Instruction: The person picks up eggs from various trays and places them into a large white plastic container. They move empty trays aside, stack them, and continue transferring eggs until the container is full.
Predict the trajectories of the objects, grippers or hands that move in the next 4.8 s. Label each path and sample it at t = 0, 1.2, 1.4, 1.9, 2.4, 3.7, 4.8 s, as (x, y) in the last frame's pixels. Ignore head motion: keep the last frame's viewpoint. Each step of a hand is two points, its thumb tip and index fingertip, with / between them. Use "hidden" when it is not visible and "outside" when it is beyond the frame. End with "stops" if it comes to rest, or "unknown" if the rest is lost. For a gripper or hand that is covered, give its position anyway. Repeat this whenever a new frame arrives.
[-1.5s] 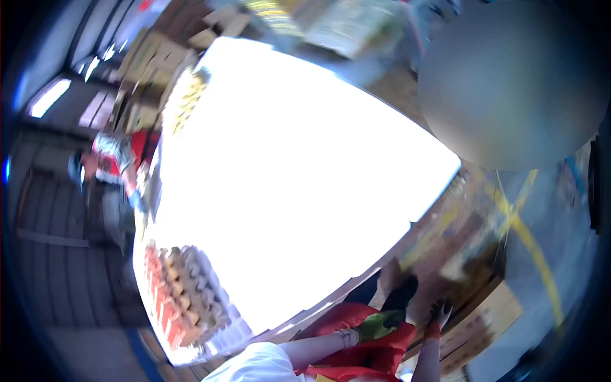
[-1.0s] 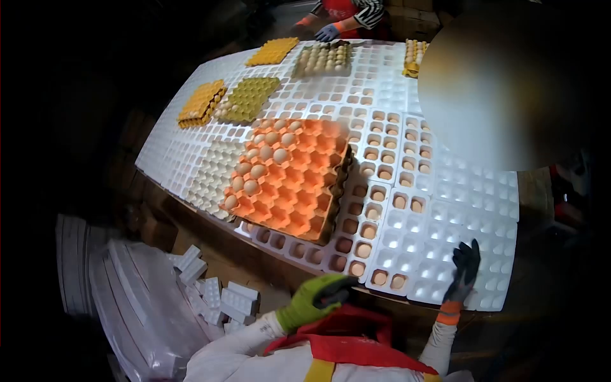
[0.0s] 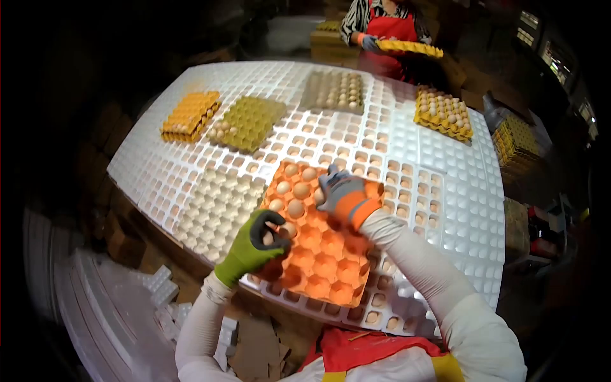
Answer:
handful of brown eggs: (323, 194) (413, 198) (448, 243) (474, 196) (472, 200) hidden hidden
handful of brown eggs: (271, 236) (291, 198) (310, 212) (463, 220) (457, 198) hidden hidden
handful of brown eggs: hidden hidden hidden hidden hidden (261, 224) (276, 194)
handful of brown eggs: hidden hidden hidden hidden hidden (247, 259) (256, 244)
left hand: (279, 245)/(278, 223) (293, 209)/(299, 195) (316, 228)/(301, 201) (464, 226)/(463, 213) (460, 200)/(463, 190) (244, 275)/(257, 262) (274, 253)/(252, 245)
right hand: (320, 204)/(326, 181) (413, 191)/(399, 181) (445, 240)/(433, 236) (468, 202)/(470, 196) (466, 203)/(470, 194) (298, 247)/(288, 229) (278, 208)/(277, 204)

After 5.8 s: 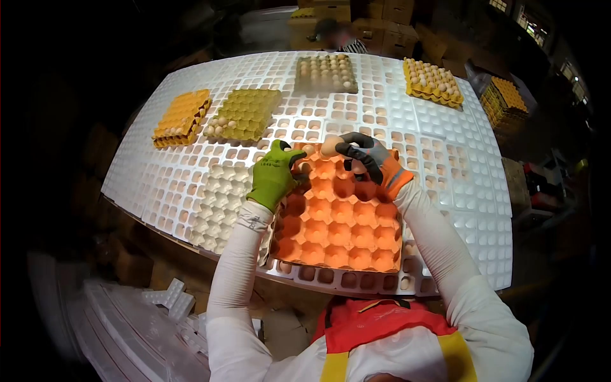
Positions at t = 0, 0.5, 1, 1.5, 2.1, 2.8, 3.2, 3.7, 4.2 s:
handful of brown eggs: (339, 153) (459, 215) (498, 225) (480, 192) (465, 200) hidden hidden hidden hidden
handful of brown eggs: (298, 160) (305, 161) (469, 174) (470, 191) (458, 191) hidden hidden hidden hidden
brown egg: (327, 151) (327, 151) (327, 151) (327, 151) (327, 151) (325, 148) (431, 191) (447, 233) hidden
speckled brown egg: (308, 149) (308, 149) (308, 149) (308, 149) (308, 149) (308, 149) (305, 151) (421, 183) (430, 211)
left hand: (300, 171)/(302, 156) (304, 163)/(304, 154) (471, 180)/(466, 167) (470, 195)/(473, 186) (460, 199)/(463, 181) (299, 169)/(297, 149) (305, 155)/(313, 140) (431, 186)/(424, 167) (440, 217)/(433, 193)
right hand: (340, 148)/(336, 146) (458, 212)/(443, 205) (498, 223)/(490, 219) (473, 197)/(476, 187) (463, 209)/(465, 196) (323, 159)/(325, 137) (441, 199)/(431, 185) (447, 241)/(449, 227) (451, 215)/(441, 202)

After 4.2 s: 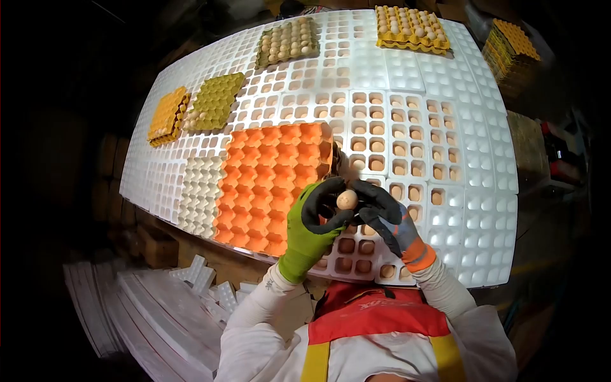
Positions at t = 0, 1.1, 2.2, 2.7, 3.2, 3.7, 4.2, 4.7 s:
orange egg tray: (274, 186) (263, 184) (195, 168) (163, 172) (223, 193) (200, 191) stops
yellow-topped stack of egg trays: hidden hidden hidden (216, 189) (216, 189) (269, 196) (281, 192) (277, 193)
speckled brown egg: (347, 200) (192, 141) hidden hidden hidden hidden hidden hidden
left hand: (348, 212)/(338, 181) (192, 143)/(183, 135) (173, 200)/(185, 198) (141, 184)/(142, 177) (186, 189)/(183, 184) (221, 191)/(229, 184) (225, 184)/(236, 183) (232, 194)/(223, 182)
right hand: (367, 209)/(360, 190) (253, 195)/(257, 166) (191, 195)/(189, 157) (162, 205)/(170, 172) (207, 250)/(202, 231) (339, 213)/(345, 201) (312, 210)/(331, 198) (315, 227)/(329, 207)

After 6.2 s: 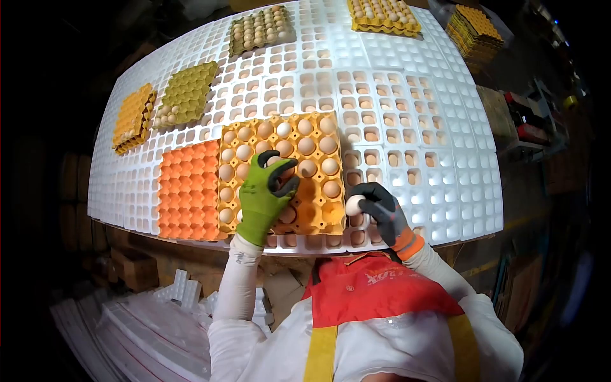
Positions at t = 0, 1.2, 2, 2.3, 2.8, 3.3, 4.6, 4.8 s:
handful of pale and brown eggs: (356, 204) (392, 166) (435, 195) (427, 202) hidden hidden hidden hidden
handful of brown eggs: (281, 174) (354, 186) (409, 188) (413, 198) hidden hidden hidden hidden
handful of three brown eggs: hidden hidden hidden hidden (329, 139) (326, 140) (356, 139) (363, 153)
handful of white and brown eggs: hidden hidden hidden hidden (292, 171) (282, 162) (274, 145) (254, 133)
left hand: (295, 183)/(293, 162) (356, 192)/(357, 174) (413, 191)/(416, 176) (415, 201)/(420, 184) (395, 228)/(401, 210) (281, 170)/(285, 161) (275, 153)/(273, 136) (262, 136)/(260, 115)
right hand: (354, 207)/(351, 192) (401, 156)/(381, 159) (429, 200)/(426, 193) (439, 202)/(434, 195) (435, 194)/(432, 187) (329, 150)/(326, 126) (365, 127)/(346, 130) (372, 140)/(350, 143)

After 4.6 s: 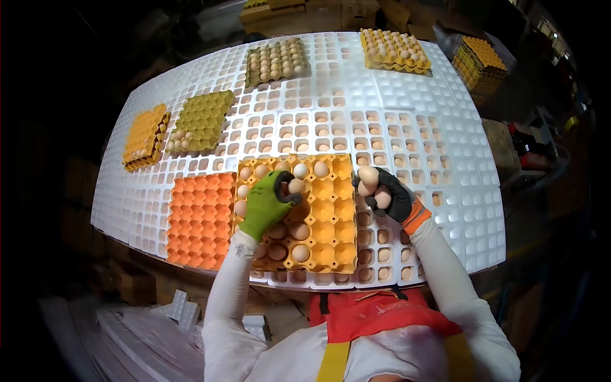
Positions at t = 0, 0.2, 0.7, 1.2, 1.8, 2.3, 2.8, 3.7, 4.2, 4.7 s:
handful of three brown eggs: (372, 187) (378, 201) (427, 229) (485, 260) (486, 243) (465, 252) hidden hidden hidden hidden
handful of white and brown eggs: (292, 187) (274, 176) (316, 180) (445, 263) (452, 242) hidden hidden hidden hidden hidden
handful of brown eggs: hidden hidden hidden hidden hidden hidden (279, 215) (240, 214) (268, 175) (220, 205)
handful of light brown eggs: hidden hidden hidden hidden hidden hidden hidden hidden (289, 164) (261, 170)
small brown egg: (321, 169) (321, 169) (321, 169) (321, 169) (321, 169) (321, 169) (320, 168) (316, 189) (299, 190) (299, 190)
left hand: (293, 195)/(291, 178) (282, 179)/(280, 157) (318, 188)/(317, 169) (437, 272)/(444, 256) (451, 247)/(452, 234) (436, 241)/(441, 225) (285, 216)/(279, 204) (231, 216)/(238, 205) (273, 194)/(271, 181) (216, 203)/(217, 193)
right hand: (380, 173)/(361, 175) (386, 186)/(365, 188) (426, 212)/(404, 219) (474, 266)/(473, 257) (465, 241)/(467, 230) (455, 223)/(454, 218) (320, 181)/(321, 157) (309, 199)/(305, 179) (285, 180)/(288, 160) (260, 177)/(262, 161)

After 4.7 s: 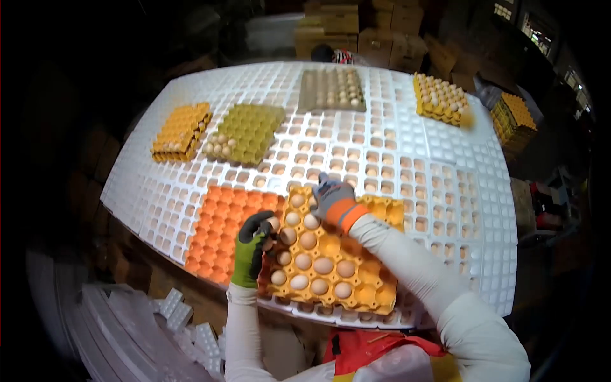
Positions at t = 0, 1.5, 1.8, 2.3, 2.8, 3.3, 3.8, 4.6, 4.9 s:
handful of brown eggs: (271, 229) (408, 232) (484, 272) (488, 305) (493, 290) hidden hidden hidden hidden
handful of light brown eggs: (316, 201) (454, 252) (494, 288) (488, 314) (504, 294) (491, 293) (491, 293) hidden hidden
left hand: (268, 227)/(270, 216) (407, 245)/(404, 226) (482, 280)/(482, 266) (485, 310)/(490, 300) (493, 291)/(499, 283) (503, 275)/(508, 267) (502, 281)/(511, 270) (245, 273)/(242, 261) (274, 259)/(280, 248)
right hand: (315, 208)/(318, 191) (464, 243)/(446, 244) (501, 286)/(493, 279) (491, 319)/(495, 308) (503, 291)/(507, 283) (512, 274)/(520, 272) (510, 273)/(519, 271) (350, 261)/(353, 242) (320, 275)/(323, 258)

